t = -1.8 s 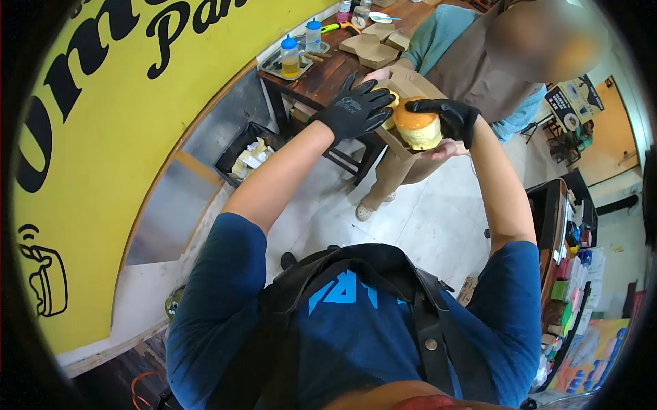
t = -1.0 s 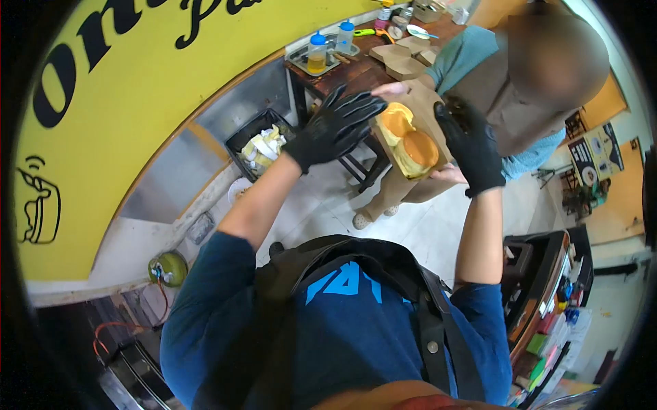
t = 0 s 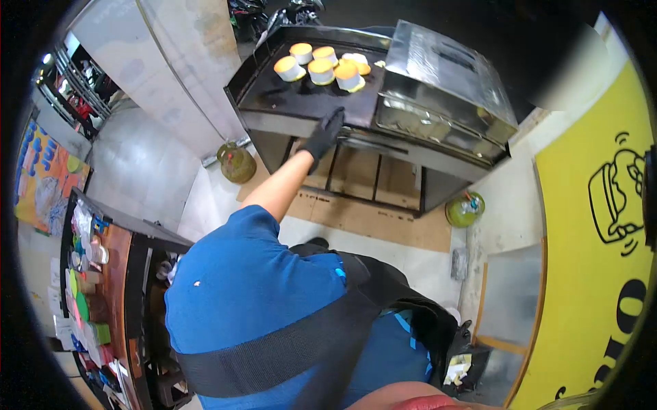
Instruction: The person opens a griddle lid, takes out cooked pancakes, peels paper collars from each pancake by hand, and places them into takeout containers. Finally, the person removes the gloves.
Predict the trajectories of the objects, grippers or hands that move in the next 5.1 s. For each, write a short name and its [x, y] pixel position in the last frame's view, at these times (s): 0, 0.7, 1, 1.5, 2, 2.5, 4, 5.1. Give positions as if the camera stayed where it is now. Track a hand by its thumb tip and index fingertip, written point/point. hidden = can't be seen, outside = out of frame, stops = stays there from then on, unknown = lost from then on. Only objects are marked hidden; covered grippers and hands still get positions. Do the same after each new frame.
golden soufflé pancake: [288, 68] [290, 60] [281, 53] [273, 54] [301, 53] [281, 41] [319, 86] [461, 388]
white paper collar: [292, 74] [291, 67] [281, 59] [277, 58] [314, 63] [285, 51] [328, 105] outside
left hand: [337, 127]/[339, 114] [291, 63]/[284, 63] [283, 57]/[287, 56] [287, 72]/[304, 69] [317, 78]/[333, 79] [304, 68]/[329, 82] [337, 98]/[363, 123] [463, 388]/[448, 402]
right hand: [470, 322]/[464, 324] [404, 264]/[409, 259] [395, 225]/[400, 222] [296, 95]/[314, 66] [312, 81]/[348, 54] [309, 90]/[322, 63] [365, 135]/[377, 126] outside

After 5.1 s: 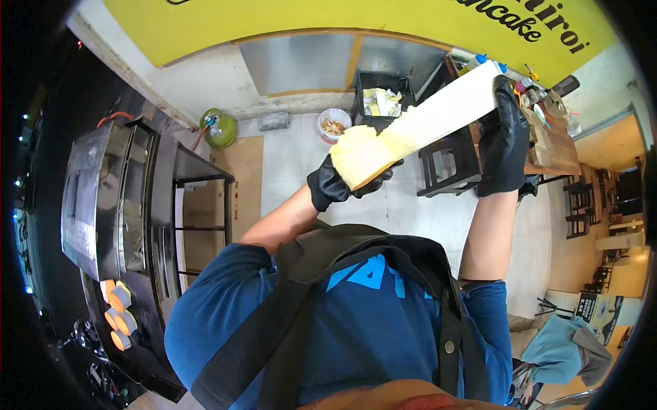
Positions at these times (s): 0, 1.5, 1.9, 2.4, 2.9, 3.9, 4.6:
golden soufflé pancake: [362, 157] [517, 95] [533, 118] [517, 126] [514, 128] hidden hidden
left hand: [371, 141]/[394, 150] [514, 92]/[527, 96] [506, 89]/[516, 86] [474, 86]/[481, 72] [474, 85]/[481, 72] [359, 195]/[336, 182] [155, 330]/[151, 325]
right hand: [501, 92]/[493, 78] [515, 101]/[508, 93] [538, 118]/[531, 115] [519, 123]/[514, 124] [517, 120]/[513, 124] [365, 136]/[359, 130] [262, 177]/[261, 174]

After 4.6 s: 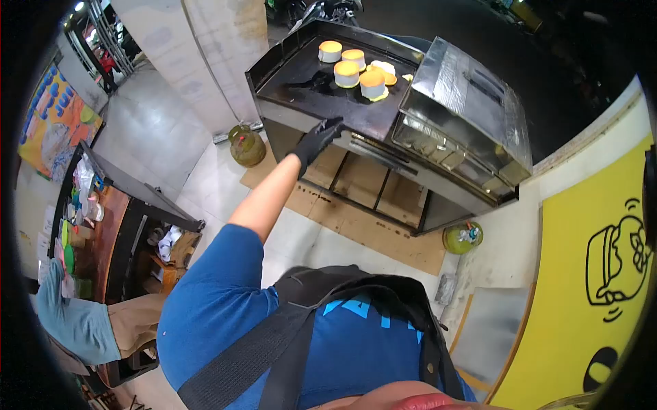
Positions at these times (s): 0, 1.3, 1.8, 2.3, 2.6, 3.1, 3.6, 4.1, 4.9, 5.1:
golden soufflé pancake: [347, 72] [318, 50] [347, 76] [350, 59] [353, 60] [359, 91] [383, 138] [431, 284] [476, 392] outside
white paper collar: [347, 80] [317, 48] [351, 68] [347, 56] [350, 59] [350, 81] [379, 134] [467, 326] outside hidden
left hand: [338, 126]/[342, 120] [311, 48]/[329, 50] [350, 83]/[366, 66] [357, 67]/[376, 75] [360, 60]/[382, 77] [369, 83]/[385, 102] [395, 127]/[406, 159] [452, 268]/[435, 307] [487, 384]/[476, 396] outside
right hand: [416, 294]/[418, 293] [354, 144]/[358, 138] [349, 95]/[370, 86] [345, 88]/[367, 62] [351, 79]/[375, 57] [372, 97]/[377, 86] [400, 155]/[415, 148] [483, 356]/[495, 352] outside outside

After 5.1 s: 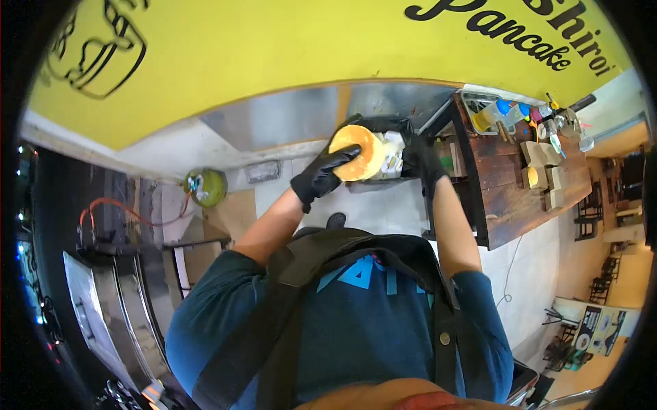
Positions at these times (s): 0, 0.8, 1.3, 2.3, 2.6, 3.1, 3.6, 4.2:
golden soufflé pancake: [356, 153] [548, 183] [553, 177] [543, 176] [543, 176] hidden hidden hidden
left hand: [357, 151]/[362, 125] [547, 180]/[561, 189] [533, 173]/[543, 165] [514, 170]/[521, 152] [505, 173]/[511, 151] [368, 299]/[360, 303] outside [156, 396]/[158, 396]
right hand: [415, 134]/[411, 129] [549, 168]/[537, 161] [559, 178]/[554, 173] [556, 175]/[550, 179] [566, 173]/[565, 171] [381, 221]/[382, 224] [265, 332]/[271, 321] [227, 266]/[231, 261]

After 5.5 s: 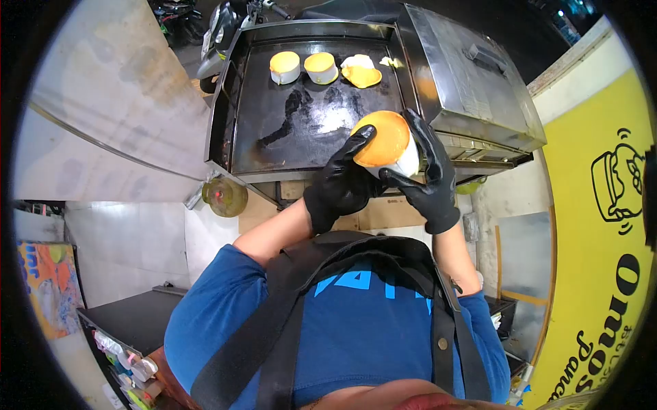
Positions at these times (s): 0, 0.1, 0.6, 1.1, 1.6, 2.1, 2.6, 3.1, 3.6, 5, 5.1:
golden soufflé pancake: [385, 142] [381, 141] [377, 144] [379, 147] [384, 150] [392, 157] [382, 142] [375, 147] [378, 149] [475, 273] [481, 289]
white paper collar: [402, 164] [404, 158] [411, 154] [384, 158] [386, 163] [394, 167] [396, 161] [394, 116] [398, 123] [505, 273] [512, 293]
left hand: [364, 131]/[389, 131] [362, 136]/[384, 130] [352, 144]/[376, 135] [346, 135]/[383, 134] [358, 132]/[396, 138] [367, 135]/[401, 141] [362, 134]/[389, 131] [362, 150]/[375, 134] [357, 151]/[372, 136] [494, 249]/[498, 273] [499, 272]/[499, 291]
right hand: [387, 172]/[408, 122] [387, 169]/[408, 132] [417, 165]/[417, 154] [384, 179]/[407, 135] [403, 179]/[410, 163] [422, 168]/[428, 159] [396, 165]/[413, 146] [400, 167]/[413, 148] [418, 166]/[420, 157] [530, 286]/[529, 272] [534, 309]/[535, 297]

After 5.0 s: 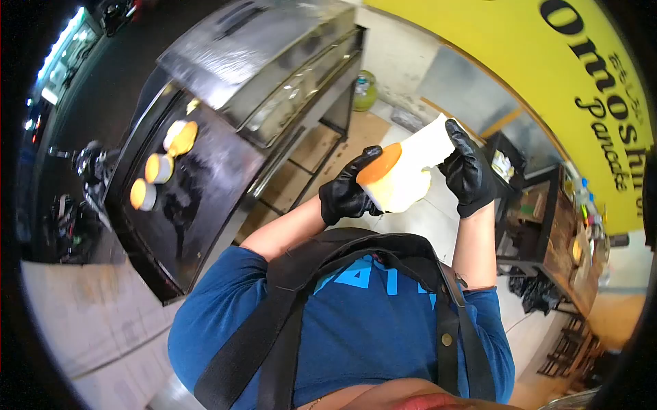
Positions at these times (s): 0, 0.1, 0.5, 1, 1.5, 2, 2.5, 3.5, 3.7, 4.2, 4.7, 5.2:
golden soufflé pancake: [393, 179] [419, 181] [499, 191] [506, 154] [531, 154] [571, 221] [574, 258] [558, 288] [555, 286] [550, 280] stops
white paper collar: [425, 148] [460, 152] [563, 178] [563, 167] hidden hidden hidden hidden hidden hidden hidden hidden
left hand: [372, 151]/[407, 162] [414, 156]/[438, 168] [521, 163]/[531, 185] [530, 128]/[539, 150] [554, 146]/[554, 144] [594, 205]/[601, 200] [606, 238]/[605, 237] [589, 221]/[586, 221] [592, 225]/[590, 223] [590, 226]/[586, 225] [589, 222]/[585, 222] [577, 204]/[574, 202]
right hand: [457, 135]/[445, 122] [493, 145]/[483, 133] [588, 179]/[585, 170] [585, 175]/[583, 171] [564, 154]/[555, 146] [591, 220]/[588, 210] [596, 259]/[594, 250] [577, 279]/[571, 278] [575, 278]/[570, 277] [572, 274]/[570, 277] [566, 285]/[561, 289] [600, 270]/[600, 270]

